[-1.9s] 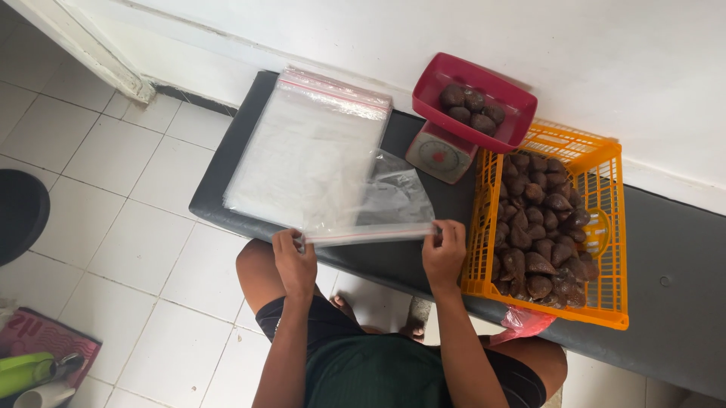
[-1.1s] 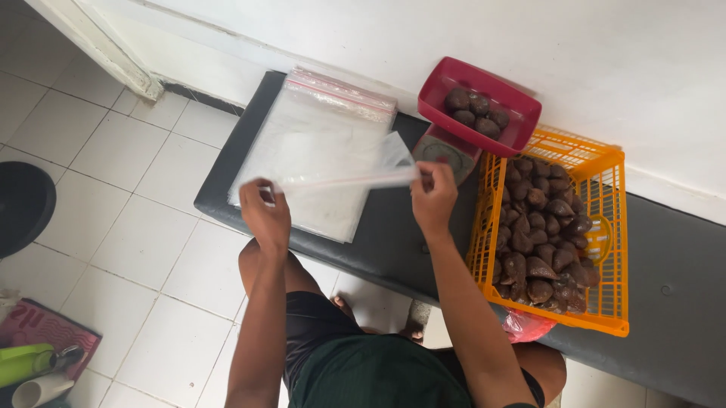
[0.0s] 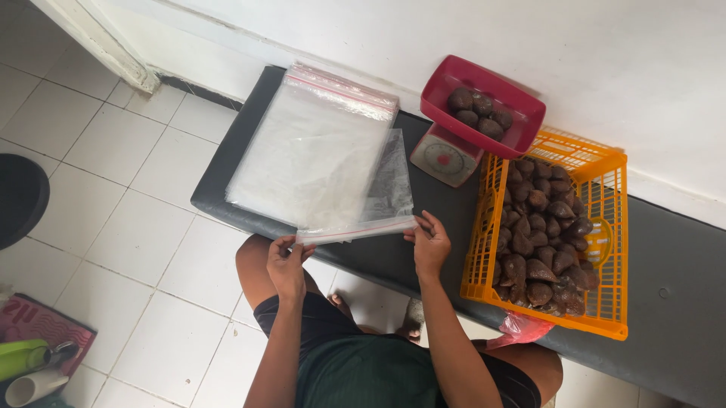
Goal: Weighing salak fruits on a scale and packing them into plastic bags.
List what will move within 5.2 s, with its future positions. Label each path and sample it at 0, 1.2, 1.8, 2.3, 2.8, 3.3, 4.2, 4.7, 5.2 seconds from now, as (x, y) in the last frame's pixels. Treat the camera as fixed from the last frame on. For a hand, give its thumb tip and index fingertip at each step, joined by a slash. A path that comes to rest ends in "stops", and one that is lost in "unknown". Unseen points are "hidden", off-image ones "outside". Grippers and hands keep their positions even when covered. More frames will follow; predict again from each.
clear zip-lock plastic bag: (354, 193) (359, 203) (357, 202) (355, 204) (355, 203) (364, 198) (366, 217) (363, 207) (352, 208)
left hand: (300, 244)/(294, 238) (299, 237)/(289, 226) (292, 230)/(281, 220) (296, 243)/(290, 230) (302, 246)/(296, 237) (308, 241)/(302, 229) (302, 248)/(291, 228) (286, 227)/(278, 215) (289, 245)/(284, 236)
right hand: (416, 228)/(424, 212) (423, 222)/(428, 208) (428, 216)/(427, 208) (419, 226)/(422, 216) (424, 228)/(426, 216) (433, 227)/(435, 216) (436, 233)/(440, 210) (438, 219)/(439, 211) (419, 235)/(420, 223)

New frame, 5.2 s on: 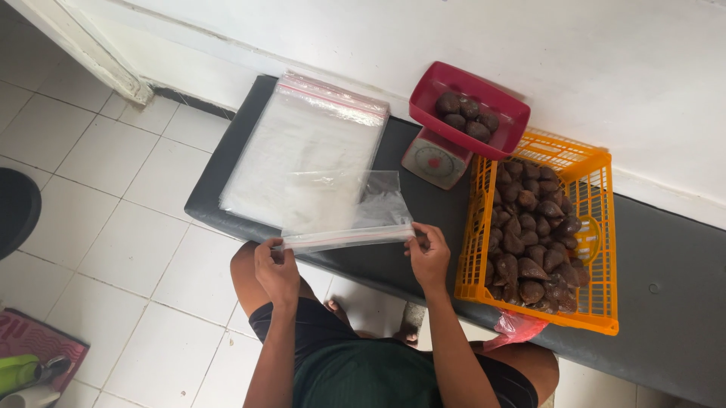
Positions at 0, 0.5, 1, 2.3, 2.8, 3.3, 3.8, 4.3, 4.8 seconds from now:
clear zip-lock plastic bag: (346, 213) (361, 213) (357, 223) (378, 221) (381, 234) (373, 234) (365, 215) (372, 215) (373, 201)
left hand: (283, 251)/(279, 242) (301, 247)/(296, 243) (293, 237)/(283, 234) (326, 244)/(330, 235) (326, 251)/(332, 254) (316, 249)/(312, 239) (293, 232)/(289, 223) (311, 233)/(320, 225) (297, 227)/(287, 227)
right hand: (412, 238)/(413, 226) (426, 232)/(425, 224) (425, 238)/(429, 224) (443, 225)/(437, 218) (447, 227)/(442, 222) (425, 252)/(428, 218) (440, 231)/(432, 220) (433, 224)/(439, 223) (437, 224)/(459, 220)

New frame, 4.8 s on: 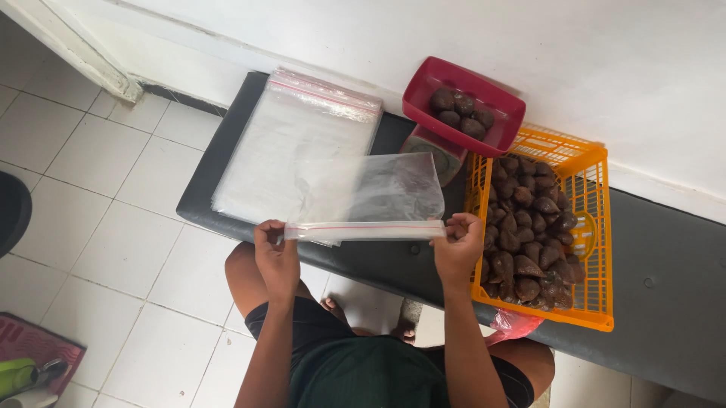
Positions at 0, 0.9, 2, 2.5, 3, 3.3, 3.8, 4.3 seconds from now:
clear zip-lock plastic bag: (366, 201) (365, 216) (376, 240) (371, 245) (366, 219) (354, 223) (359, 232) (363, 236)
left hand: (290, 228)/(280, 228) (305, 250)/(301, 239) (321, 255)/(318, 243) (319, 250)/(309, 235) (296, 235)/(286, 233) (286, 246)/(276, 235) (302, 252)/(297, 243) (311, 269)/(298, 249)
right hand: (432, 223)/(454, 218) (429, 239)/(429, 229) (434, 254)/(445, 223) (426, 254)/(440, 216) (445, 242)/(446, 232) (415, 234)/(419, 235) (415, 249)/(417, 242) (419, 250)/(424, 246)

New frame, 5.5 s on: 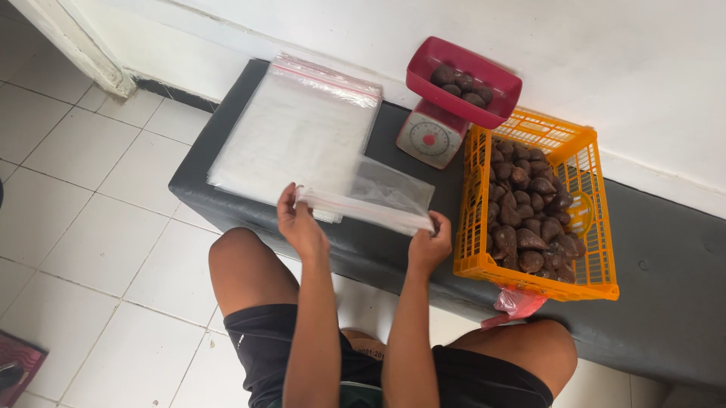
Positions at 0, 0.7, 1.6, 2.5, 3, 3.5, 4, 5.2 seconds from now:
clear zip-lock plastic bag: (368, 197) (363, 211) (367, 202) (381, 198) (381, 212) (387, 227) (383, 219) (404, 191)
left hand: (304, 201)/(293, 186) (306, 233)/(308, 212) (311, 226)/(304, 215) (320, 214)/(319, 206) (318, 219)/(320, 222) (325, 216)/(323, 225) (311, 220)/(310, 201) (317, 207)/(315, 190)
right hand: (425, 231)/(428, 215) (419, 249)/(418, 220) (418, 242)/(434, 223) (436, 233)/(440, 223) (439, 232)/(434, 232) (458, 238)/(457, 243) (440, 240)/(446, 228) (473, 231)/(478, 227)

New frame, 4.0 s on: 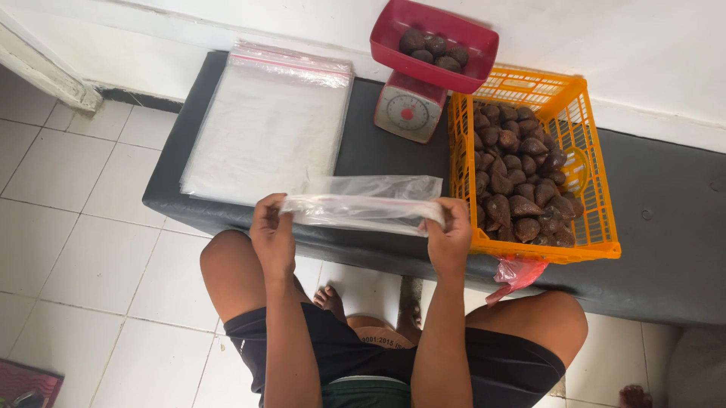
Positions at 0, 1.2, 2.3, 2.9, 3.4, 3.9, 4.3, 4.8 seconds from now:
clear zip-lock plastic bag: (363, 205) (378, 174) (379, 172) (378, 173) (385, 177) (379, 211) (372, 226) (375, 192)
left hand: (286, 216)/(282, 197) (287, 203)/(282, 186) (291, 201)/(282, 189) (290, 202)/(281, 189) (302, 205)/(299, 194) (311, 210)/(310, 224) (280, 220)/(276, 229) (285, 206)/(282, 191)
right hand: (426, 219)/(430, 206) (458, 205)/(463, 201) (454, 206)/(466, 202) (455, 207)/(465, 202) (461, 208)/(467, 202) (449, 217)/(446, 216) (462, 223)/(466, 242) (461, 212)/(472, 190)

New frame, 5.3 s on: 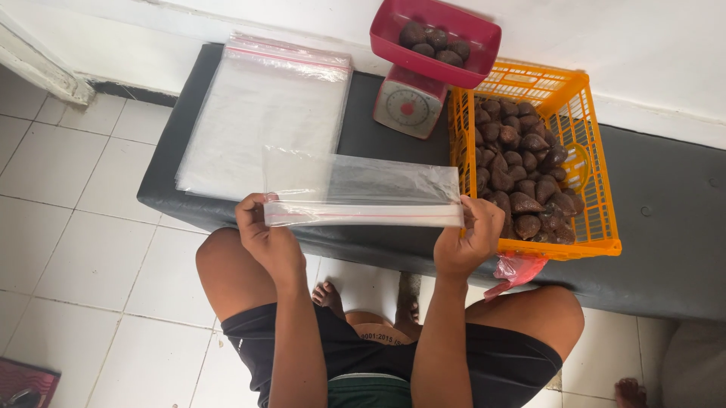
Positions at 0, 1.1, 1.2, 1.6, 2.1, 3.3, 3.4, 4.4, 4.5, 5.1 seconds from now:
clear zip-lock plastic bag: (363, 192) (377, 187) (380, 181) (395, 177) (399, 196) (380, 213) (377, 210) (361, 211) (361, 212) (360, 228)
left hand: (275, 205)/(268, 199) (296, 193)/(280, 171) (299, 195)/(283, 168) (306, 200)/(296, 181) (310, 203)/(311, 192) (306, 212)/(304, 200) (289, 211)/(284, 195) (276, 202)/(280, 183) (280, 205)/(283, 186) (322, 221)/(310, 195)
right hand: (461, 204)/(460, 200) (456, 201)/(467, 198) (461, 201)/(473, 189) (480, 203)/(488, 190) (476, 207)/(481, 195) (449, 230)/(451, 216) (470, 214)/(478, 196) (434, 209)/(421, 202) (434, 211)/(420, 199) (409, 217)/(396, 214)

